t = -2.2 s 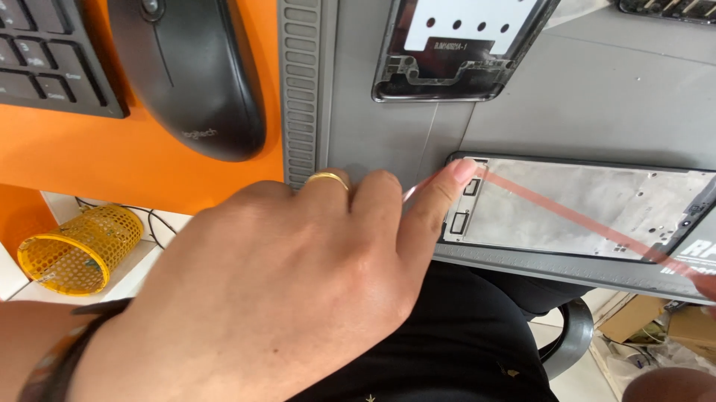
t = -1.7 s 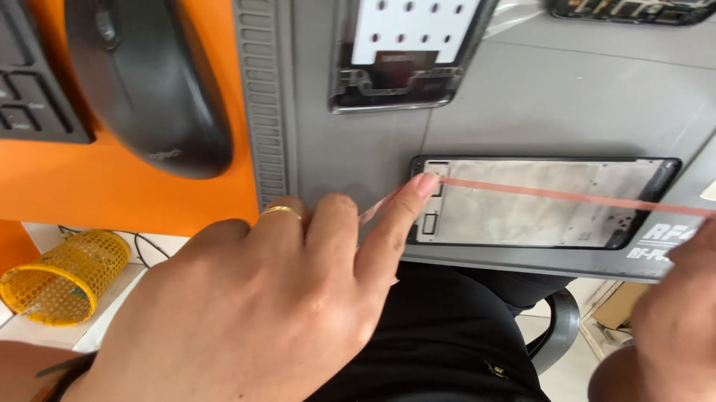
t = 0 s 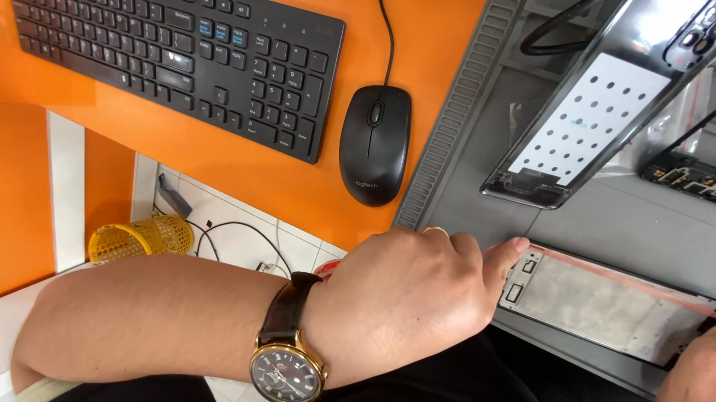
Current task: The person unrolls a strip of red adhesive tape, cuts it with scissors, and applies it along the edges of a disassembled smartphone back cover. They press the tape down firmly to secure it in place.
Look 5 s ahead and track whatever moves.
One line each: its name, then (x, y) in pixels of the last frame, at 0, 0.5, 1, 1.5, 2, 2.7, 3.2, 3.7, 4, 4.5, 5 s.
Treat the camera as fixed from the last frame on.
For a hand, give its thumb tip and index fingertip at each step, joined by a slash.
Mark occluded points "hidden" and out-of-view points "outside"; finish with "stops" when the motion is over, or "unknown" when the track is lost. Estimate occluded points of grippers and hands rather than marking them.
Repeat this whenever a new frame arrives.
roll of red adhesive tape: (328, 269) (324, 266) (318, 269) (437, 302) (432, 289) (427, 276) stops
left hand: (493, 262)/(487, 242) (466, 258)/(514, 234) (434, 264)/(535, 253) (468, 333)/(526, 284) (467, 330)/(526, 274) (460, 328)/(517, 271) (461, 326)/(516, 270) (462, 320)/(516, 268) (464, 317)/(516, 266) stops

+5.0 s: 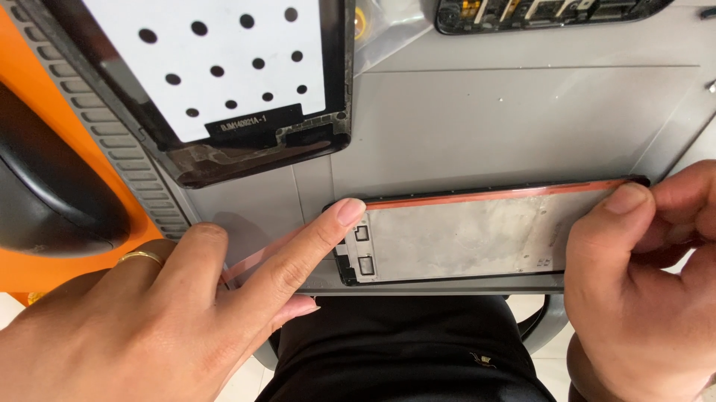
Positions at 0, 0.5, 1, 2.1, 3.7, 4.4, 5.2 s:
roll of red adhesive tape: (229, 277) (228, 281) (231, 279) (63, 306) (243, 240) (235, 255) (224, 256)
left hand: (313, 290)/(336, 204) (313, 294)/(333, 216) (312, 298)/(328, 211) (327, 318)/(327, 237) (327, 309)/(346, 239) (326, 297)/(346, 214) (322, 292)/(339, 214)
right hand: (636, 195)/(641, 229) (620, 212)/(660, 267) unknown

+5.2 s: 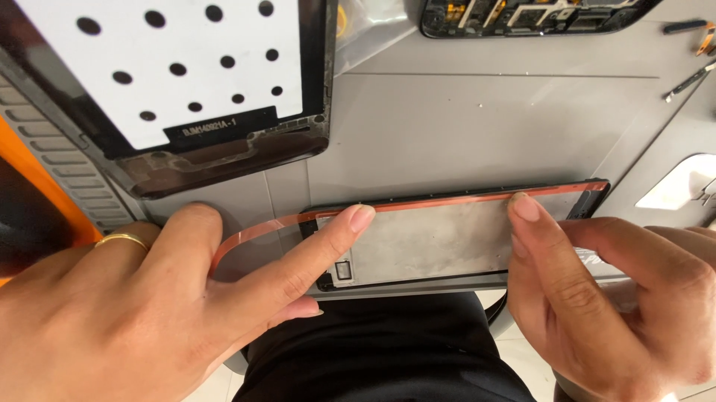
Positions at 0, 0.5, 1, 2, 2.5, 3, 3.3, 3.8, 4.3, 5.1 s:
roll of red adhesive tape: (217, 257) (210, 260) (201, 257) (214, 257) (253, 243) (22, 309) (29, 309) (29, 308) (32, 310) (64, 310)
left hand: (325, 290)/(347, 207) (318, 290)/(343, 205) (314, 292)/(336, 204) (321, 300)/(342, 208) (329, 283)/(350, 207) (313, 247)/(295, 184) (309, 248)/(272, 196) (297, 243)/(258, 199) (319, 255)/(263, 196) (342, 349)/(247, 225)
right hand: (550, 212)/(524, 202) (575, 210)/(565, 200) (605, 212)/(590, 199) (578, 222)/(557, 201) (527, 230)/(485, 207) (472, 226)/(440, 210) (429, 229)/(406, 214) (416, 227)/(372, 212) (432, 237)/(378, 206) (391, 256)/(335, 212)

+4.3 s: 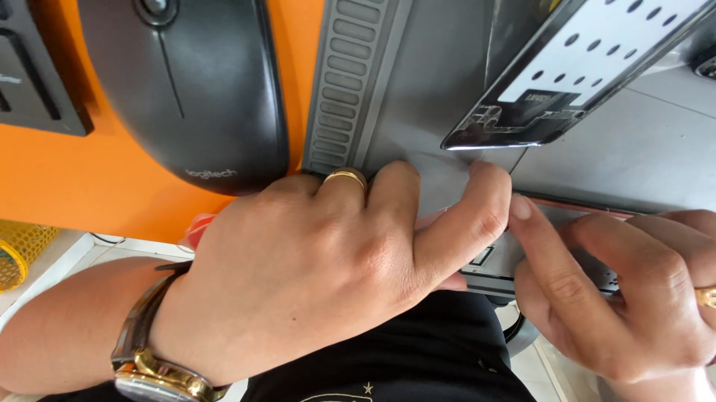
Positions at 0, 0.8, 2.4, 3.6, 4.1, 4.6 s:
roll of red adhesive tape: (199, 231) (223, 235) (364, 224) (264, 213) stops
left hand: (479, 232)/(470, 170) (469, 320)/(487, 187) (441, 236)/(456, 176) (474, 279)/(503, 112) (523, 303)/(525, 235) (518, 298)/(500, 204)
right hand: (563, 238)/(518, 203) (548, 244)/(511, 197) (638, 272)/(571, 218) unknown

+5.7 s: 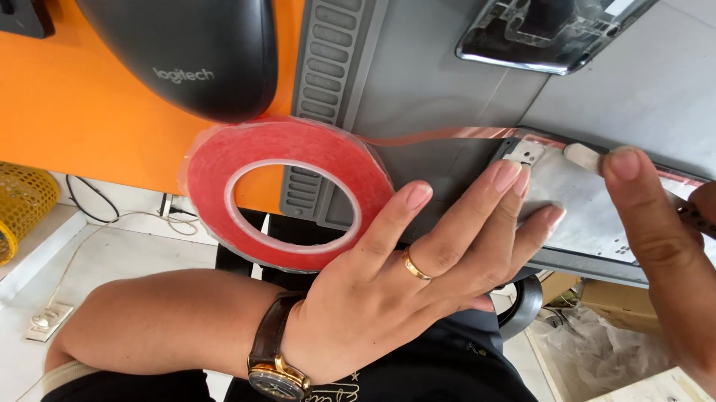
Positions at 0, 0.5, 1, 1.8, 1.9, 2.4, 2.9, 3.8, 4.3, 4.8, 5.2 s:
flat metal pry tool: hidden (675, 202) (706, 216) (661, 223) (664, 221) (690, 225) outside outside outside outside (713, 238)
left hand: (516, 258)/(561, 213) (522, 249)/(557, 206) (537, 277)/(560, 205) (516, 231)/(557, 208) (514, 229)/(557, 207) (521, 232)/(561, 204) (520, 238)/(560, 202) (525, 288)/(546, 201) (522, 294)/(543, 204) (526, 284)/(555, 199) (525, 284)/(554, 201)

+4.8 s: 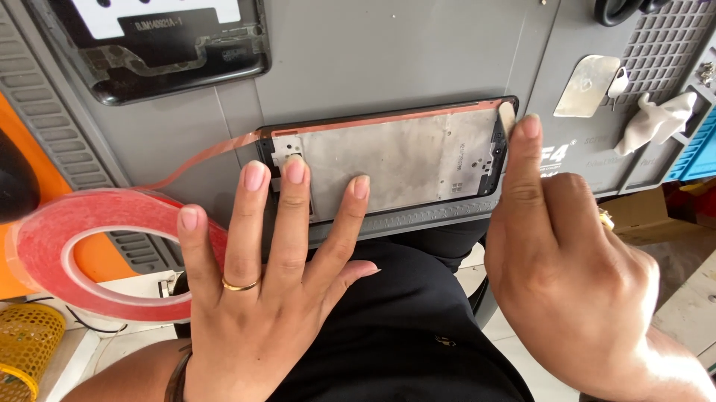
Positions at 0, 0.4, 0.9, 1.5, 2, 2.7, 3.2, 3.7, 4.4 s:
flat metal pry tool: (528, 162) (528, 163) (531, 158) (530, 157) (538, 157) (447, 172) (384, 178) (382, 170) (397, 177)
left hand: (395, 263)/(362, 185) (394, 264)/(362, 188) (395, 259)/(364, 187) (392, 264)/(363, 186) (390, 254)/(359, 184) (379, 251)/(345, 200) (375, 273)/(341, 227) (375, 269)/(340, 221) (381, 256)/(339, 213)
right hand: (531, 184)/(533, 124) (547, 187)/(532, 125) (542, 178)/(536, 120) (534, 166)/(538, 117) (547, 167)/(539, 114) (470, 175)/(427, 130) (390, 189)/(345, 140) (397, 165)/(340, 134) (413, 180)/(357, 144)

